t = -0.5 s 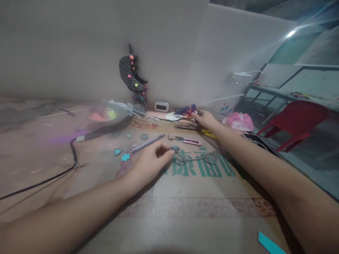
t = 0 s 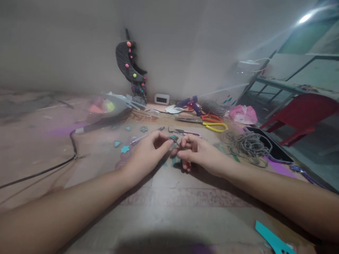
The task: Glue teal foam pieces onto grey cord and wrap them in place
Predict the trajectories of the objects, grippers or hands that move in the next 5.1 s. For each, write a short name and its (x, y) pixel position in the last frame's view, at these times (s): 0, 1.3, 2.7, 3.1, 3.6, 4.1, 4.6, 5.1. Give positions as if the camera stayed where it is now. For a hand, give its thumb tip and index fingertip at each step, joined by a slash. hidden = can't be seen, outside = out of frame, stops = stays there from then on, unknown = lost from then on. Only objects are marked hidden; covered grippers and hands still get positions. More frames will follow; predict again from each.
teal foam flower wrapped in grey cord: (174, 140) (176, 143) stops
left hand: (172, 141)/(170, 144) (180, 147)/(179, 144) (178, 145)/(179, 155) (179, 144)/(180, 146) (177, 144)/(176, 149) (180, 146)/(180, 148) (175, 143)/(174, 145) (177, 145)/(176, 148)
right hand: (175, 151)/(182, 145) (178, 140)/(180, 144) (176, 142)/(180, 144) stops

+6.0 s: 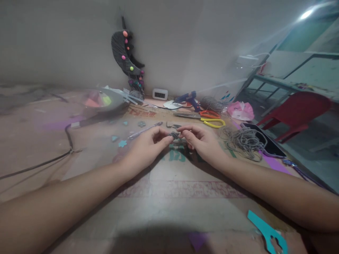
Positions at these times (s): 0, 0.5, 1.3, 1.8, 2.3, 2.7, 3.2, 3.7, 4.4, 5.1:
teal foam flower wrapped in grey cord: (175, 135) (176, 135) (177, 136) (179, 152) (178, 151) (178, 132) (178, 132) (181, 127) stops
length of grey cord: hidden (179, 147) (178, 148) (179, 148) (181, 147) (183, 147) (183, 148) (185, 145) stops
left hand: (174, 137)/(171, 139) (175, 140)/(175, 137) (171, 138)/(173, 135) (174, 139)/(168, 145) (172, 136)/(168, 145) (169, 137)/(172, 138) (175, 140)/(174, 135) (166, 131)/(165, 142) (173, 140)/(170, 143) (168, 132)/(167, 143)
right hand: (181, 132)/(176, 133) (178, 133)/(179, 140) (180, 139)/(180, 140) (185, 151)/(183, 154) (184, 149)/(182, 153) (181, 136)/(182, 136) (179, 137)/(182, 137) (182, 130)/(185, 133) (181, 130)/(185, 133) (183, 128)/(186, 132)

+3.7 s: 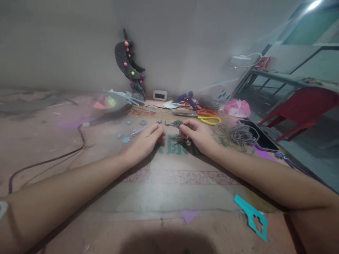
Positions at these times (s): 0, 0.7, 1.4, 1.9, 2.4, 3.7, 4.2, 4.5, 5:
teal foam flower wrapped in grey cord: (177, 124) (177, 125) (178, 123) (178, 124) (177, 125) (174, 128) (172, 131) stops
length of grey cord: (181, 140) (181, 140) (183, 140) (182, 140) (182, 141) (179, 143) stops
left hand: (164, 128)/(163, 137) (171, 136)/(168, 139) (165, 129)/(165, 138) (171, 137)/(170, 136) (170, 134)/(168, 136) (166, 131)/(164, 139) (172, 134)/(170, 135) (172, 135)/(169, 139) (172, 137)/(173, 134)
right hand: (178, 126)/(181, 129) (176, 126)/(181, 130) (179, 124)/(183, 128) (178, 125)/(182, 128) (177, 127)/(181, 130) (175, 132)/(179, 132) (175, 136)/(177, 138) (174, 135)/(173, 134) (175, 133)/(176, 135)

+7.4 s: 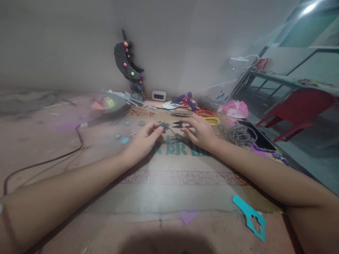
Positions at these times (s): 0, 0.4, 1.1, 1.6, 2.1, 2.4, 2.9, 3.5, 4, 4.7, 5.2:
teal foam flower wrapped in grey cord: (164, 126) (165, 127) (165, 127) (166, 128) (168, 131) (169, 132) (170, 133) (171, 134) (169, 133) (165, 125) (164, 126)
pink-handled thread snips: (182, 125) (180, 129) (182, 125) (180, 130) (179, 129) (178, 129) (178, 130) (178, 131) (178, 130) (184, 124) (180, 122)
left hand: (164, 128)/(164, 132) (165, 128)/(163, 133) (165, 128)/(163, 133) (165, 129)/(163, 134) (167, 131)/(165, 136) (168, 133)/(166, 138) (169, 134)/(166, 140) (169, 135)/(166, 141) (168, 133)/(166, 139) (163, 128)/(162, 131) (163, 128)/(163, 130)
right hand: (181, 129)/(179, 122) (180, 132)/(178, 125) (181, 128)/(180, 123) (180, 133)/(178, 126) (180, 133)/(177, 124) (179, 133)/(178, 124) (180, 132)/(177, 125) (180, 133)/(176, 127) (180, 132)/(176, 125) (187, 125)/(184, 119) (178, 138)/(179, 135)

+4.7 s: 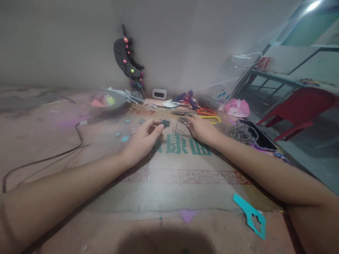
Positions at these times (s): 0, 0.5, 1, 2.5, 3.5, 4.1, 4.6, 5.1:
teal foam flower wrapped in grey cord: (165, 123) (165, 125) (167, 126) (167, 127) stops
length of grey cord: (180, 133) (177, 132) (173, 151) (173, 151) (173, 151) (173, 152) (173, 152) (176, 151)
left hand: (164, 126)/(163, 129) (164, 126)/(163, 129) (165, 127)/(165, 131) (166, 128)/(165, 132) (167, 128)/(166, 132) (168, 130)/(168, 133) (167, 129)/(165, 132) (168, 129)/(168, 133)
right hand: (187, 124)/(184, 118) (178, 136)/(179, 134) (181, 124)/(182, 128) (179, 127)/(182, 127) (178, 128)/(181, 129) (171, 140)/(167, 131) (171, 138)/(174, 142) (179, 128)/(180, 132)

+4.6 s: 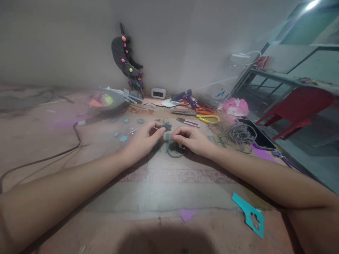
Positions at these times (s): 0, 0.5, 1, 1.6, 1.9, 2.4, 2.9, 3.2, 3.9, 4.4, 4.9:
teal foam flower wrapped in grey cord: (167, 127) (168, 127) (172, 135) (168, 128) (168, 128) (168, 129) (169, 130) (169, 131) (172, 134) stops
length of grey cord: (172, 152) (175, 151) (176, 147) (172, 146) stops
left hand: (166, 128)/(164, 132) (167, 128)/(167, 133) (172, 135)/(168, 141) (166, 129)/(165, 132) (166, 129)/(164, 133) (167, 130)/(165, 134) (167, 130)/(165, 135) (168, 131)/(166, 136) (170, 135)/(168, 137) stops
right hand: (170, 138)/(173, 141) (178, 127)/(179, 131) (188, 111)/(188, 119) (182, 122)/(186, 120) (178, 132)/(176, 129) (178, 128)/(180, 136) (177, 131)/(178, 128) (176, 129)/(176, 130) (173, 134)/(174, 136) (172, 135)/(174, 138) (173, 132)/(175, 135)

